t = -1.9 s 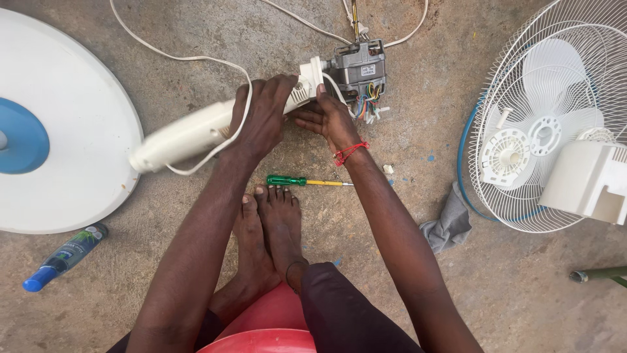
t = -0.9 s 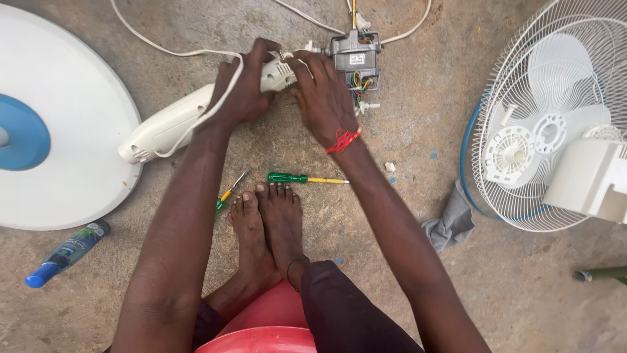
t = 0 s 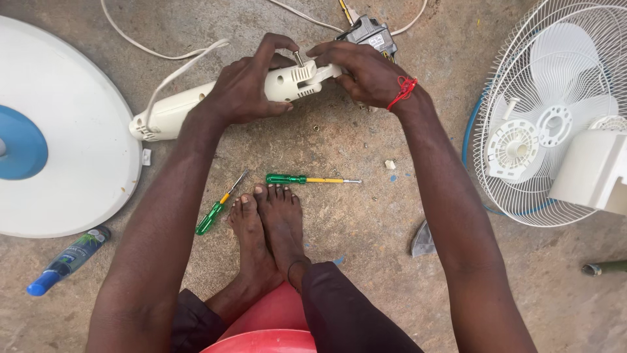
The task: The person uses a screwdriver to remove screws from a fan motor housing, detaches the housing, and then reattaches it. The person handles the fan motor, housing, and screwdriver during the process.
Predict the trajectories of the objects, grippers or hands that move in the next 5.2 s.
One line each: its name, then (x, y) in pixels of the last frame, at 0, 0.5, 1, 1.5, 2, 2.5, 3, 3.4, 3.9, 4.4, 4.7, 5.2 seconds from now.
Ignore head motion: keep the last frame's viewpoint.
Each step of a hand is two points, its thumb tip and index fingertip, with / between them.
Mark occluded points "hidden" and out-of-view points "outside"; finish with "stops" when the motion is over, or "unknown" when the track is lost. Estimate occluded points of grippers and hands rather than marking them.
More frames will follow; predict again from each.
white plastic fan neck housing: (223, 99) (233, 115) (231, 125) (229, 136) (227, 142) (242, 156) (243, 162) (240, 164) (242, 167) (239, 157) (234, 152) (226, 136)
gray metal fan motor with wires: (370, 41) (377, 43) (369, 58) (369, 58) (362, 61) (356, 66) (355, 68) (356, 66) (358, 54) (361, 51) stops
left hand: (287, 113)/(290, 51) (287, 127)/(290, 58) (291, 133)/(293, 78) (295, 138)/(293, 96) (292, 149)/(288, 102) (293, 113)/(296, 103) (300, 96)/(294, 107) (293, 88)/(285, 95) (292, 99)/(283, 101) (296, 86)/(287, 85) (294, 77)/(284, 79) (307, 70)/(289, 68)
right hand: (335, 79)/(312, 64) (350, 83)/(328, 69) (311, 119)/(318, 81) (304, 132)/(314, 107) (310, 121)/(312, 114) (312, 133)/(312, 115) (313, 135)/(310, 119) (326, 119)/(311, 104) (324, 109)/(312, 93) (325, 105)/(313, 90) (326, 98)/(314, 82) (324, 98)/(314, 84)

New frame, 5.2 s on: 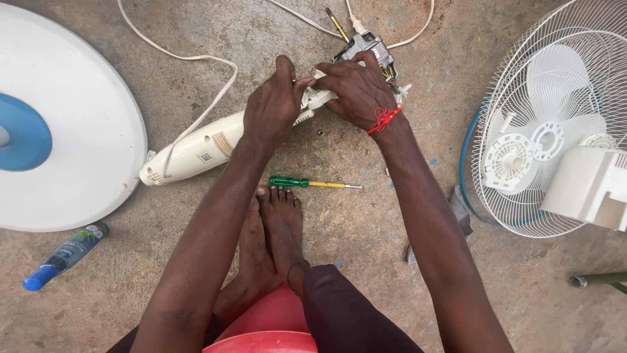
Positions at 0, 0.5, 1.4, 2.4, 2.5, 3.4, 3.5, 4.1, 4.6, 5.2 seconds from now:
white plastic fan neck housing: (225, 139) (229, 146) (229, 142) (236, 160) (240, 163) (240, 163) (238, 163) (232, 166) stops
gray metal fan motor with wires: (367, 59) (359, 77) (367, 66) (358, 81) (360, 81) (356, 74) stops
left hand: (310, 77)/(292, 74) (301, 68)/(284, 75) (297, 122)/(278, 94) (294, 123)/(284, 112) (297, 129)/(283, 112) (290, 122)/(282, 104) (283, 109)/(285, 95) (294, 105)/(285, 101) stops
right hand: (325, 105)/(316, 91) (307, 124)/(305, 75) (322, 108)/(325, 77) (327, 96)/(305, 87) (330, 97)/(310, 87) (331, 103)/(318, 97) (330, 101)/(319, 95) (326, 101)/(312, 96) stops

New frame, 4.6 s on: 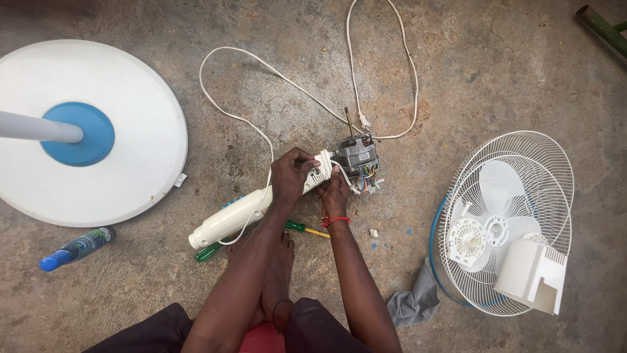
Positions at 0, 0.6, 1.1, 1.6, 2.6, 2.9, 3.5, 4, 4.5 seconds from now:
left hand: (316, 162)/(311, 160) (319, 164)/(311, 162) (321, 169)/(318, 162) (320, 170)/(312, 166) (315, 164)/(308, 162) (312, 160)/(306, 157) (318, 166)/(309, 163) (314, 160)/(307, 160) (320, 182)/(313, 166)

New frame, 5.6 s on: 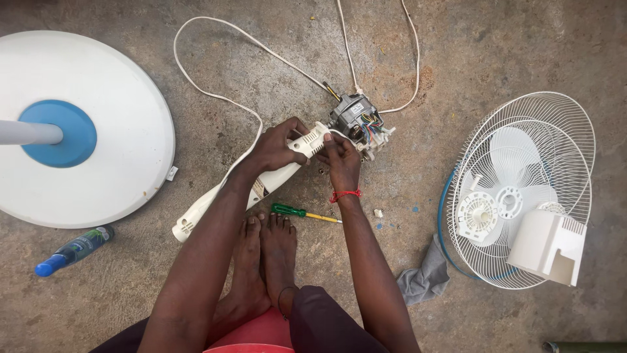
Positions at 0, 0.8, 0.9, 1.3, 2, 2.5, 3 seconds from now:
white plastic fan neck housing: (253, 188) (261, 176) (263, 178) (260, 180) (283, 208) (282, 202) (280, 203)
gray metal fan motor with wires: (356, 118) (366, 113) (368, 113) (365, 114) (384, 133) (369, 120) (373, 129)
left hand: (305, 165)/(305, 137) (325, 159)/(324, 125) (328, 157)/(324, 123) (321, 157)/(324, 131) (340, 186)/(333, 152) (326, 174)/(313, 141) (327, 181)/(318, 147)
right hand: (329, 137)/(327, 136) (357, 134)/(354, 133) (362, 154)/(352, 148) (398, 127)/(389, 118) (396, 130)/(414, 127) (394, 135)/(404, 121) (312, 175)/(320, 160)

